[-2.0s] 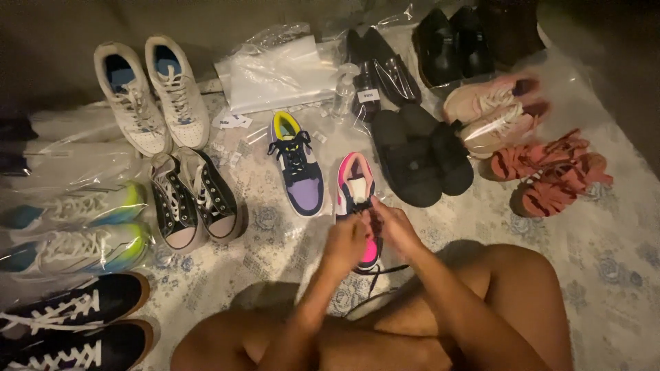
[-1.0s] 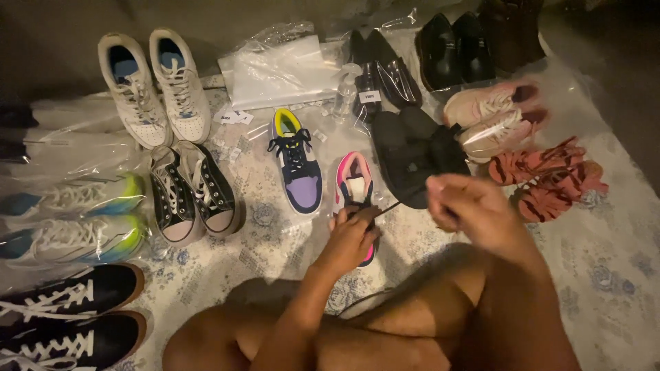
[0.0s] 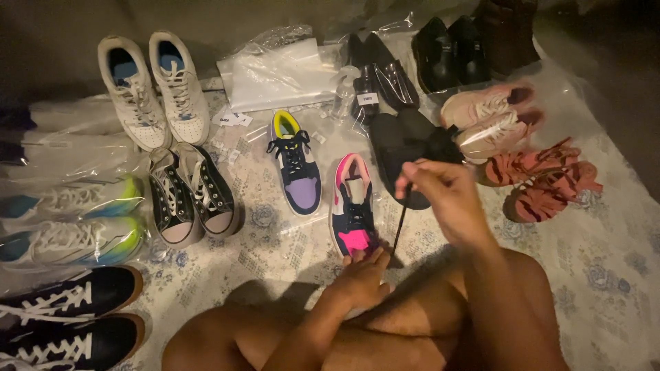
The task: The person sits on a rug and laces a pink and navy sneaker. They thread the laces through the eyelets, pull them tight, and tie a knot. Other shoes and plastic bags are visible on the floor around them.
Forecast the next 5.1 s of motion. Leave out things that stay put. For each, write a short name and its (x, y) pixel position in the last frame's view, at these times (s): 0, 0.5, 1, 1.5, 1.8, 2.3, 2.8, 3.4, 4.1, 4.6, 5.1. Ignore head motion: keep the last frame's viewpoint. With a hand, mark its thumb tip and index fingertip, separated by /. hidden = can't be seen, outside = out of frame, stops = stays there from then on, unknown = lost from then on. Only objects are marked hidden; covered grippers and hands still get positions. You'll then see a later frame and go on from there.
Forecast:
dark navy shoelace: (398, 229) (379, 231) (375, 227) (365, 219) (362, 214) (371, 207) (371, 221) (379, 211) (358, 214) (349, 202) (367, 234)
left hand: (388, 286)/(384, 253) (398, 267)/(395, 273) (384, 235)/(395, 247) (373, 221)/(381, 235) (321, 201)/(337, 212) (234, 211)/(262, 215) (274, 258)/(268, 282) (352, 219)/(337, 204) (323, 201)/(328, 213) (269, 195)/(280, 205) (389, 281)/(383, 280)
right hand: (409, 170)/(400, 182) (377, 211)/(361, 192) (373, 232)/(375, 218) (364, 227)/(366, 229) (384, 219)/(380, 225) (527, 220)/(509, 219) (569, 223)/(549, 215) (641, 244)/(645, 222) (418, 260)/(416, 261) (316, 285)/(323, 284) (361, 230)/(357, 222)

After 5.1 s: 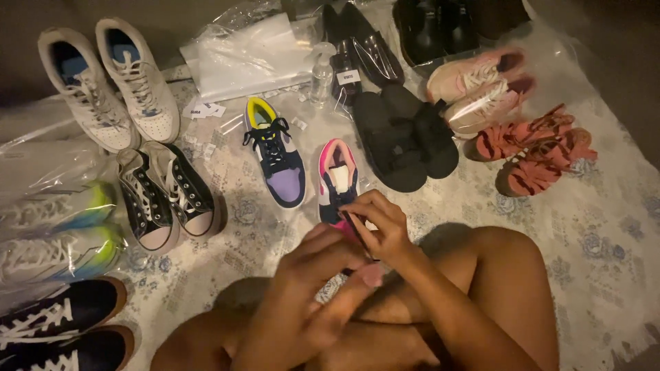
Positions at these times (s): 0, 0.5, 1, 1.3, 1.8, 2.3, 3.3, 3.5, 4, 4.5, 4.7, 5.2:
dark navy shoelace: (352, 227) (376, 212) (371, 198) (368, 207) (350, 221) (343, 218) (353, 216) stops
left hand: (374, 284)/(368, 284) (323, 188)/(347, 184) (320, 191)/(338, 207) (337, 216)/(352, 224) (316, 258)/(320, 263) (307, 250)/(307, 251) (347, 194)/(350, 190) (348, 194)/(351, 190) (351, 196)/(353, 188) (349, 193)/(352, 188) (351, 190)/(351, 190) (342, 187)/(344, 189)
right hand: (348, 218)/(343, 210) (396, 191)/(394, 189) (457, 160)/(451, 174) (437, 145)/(432, 148) (391, 166)/(386, 166) (379, 177)/(374, 175) (362, 189)/(361, 194) (361, 188)/(360, 195) (360, 195)/(358, 197) (357, 191)/(359, 190) (353, 189)/(360, 185) (355, 191)/(364, 183)

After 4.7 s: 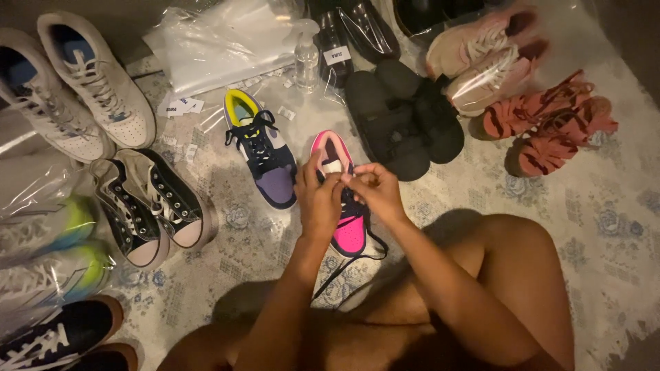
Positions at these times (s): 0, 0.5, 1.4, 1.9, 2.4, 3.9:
dark navy shoelace: (351, 207) (347, 205) (342, 194) (353, 190) (345, 188) (346, 197)
left hand: (345, 180)/(344, 180) (335, 178)/(337, 180) (293, 184)/(294, 190) (335, 178)/(332, 174) (313, 174)/(310, 178) (326, 176)/(325, 181)
right hand: (346, 179)/(355, 173) (349, 181)/(358, 170) (402, 156)/(392, 149) (391, 161)/(379, 153) (394, 157)/(383, 151) (361, 175)/(361, 166)

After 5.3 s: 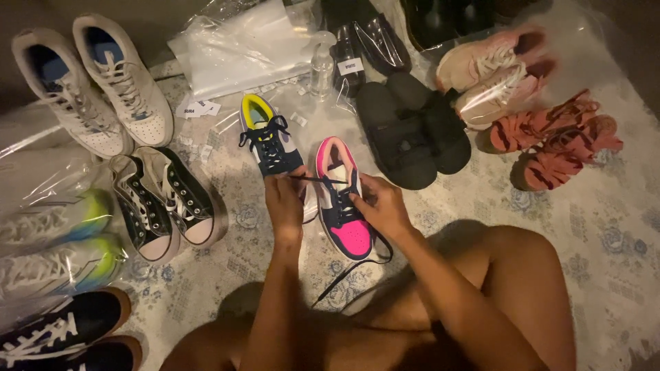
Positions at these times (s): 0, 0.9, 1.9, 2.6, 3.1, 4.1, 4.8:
dark navy shoelace: (335, 194) (348, 208) (375, 218) (371, 190) (358, 200) (337, 212) (350, 217)
left hand: (285, 177)/(298, 172) (336, 188)/(335, 189) (409, 270)/(404, 268) (349, 203)/(347, 207) (305, 212)/(319, 227) (240, 214)/(246, 234) (264, 177)/(273, 186)
right hand: (351, 198)/(358, 176) (350, 199)/(356, 177) (381, 194)/(375, 204) (425, 185)/(425, 196) (433, 229)/(448, 225) (384, 228)/(387, 222) (405, 253)/(397, 253)

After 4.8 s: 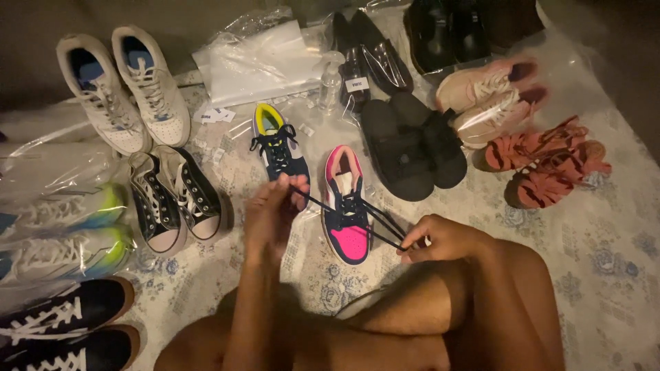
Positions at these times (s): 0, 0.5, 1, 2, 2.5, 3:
dark navy shoelace: (359, 220) (364, 220) (360, 217) (354, 215) (353, 215) (352, 201)
left hand: (283, 177)/(290, 186) (327, 196)/(330, 197) (332, 201)/(333, 201) (335, 195)/(331, 196) (337, 190)/(342, 181) (299, 170)/(306, 162)
right hand: (408, 257)/(401, 258) (403, 261)/(397, 261) (387, 238)/(377, 227) (351, 194)/(342, 191) (352, 193)/(344, 194) (375, 186)/(370, 181)

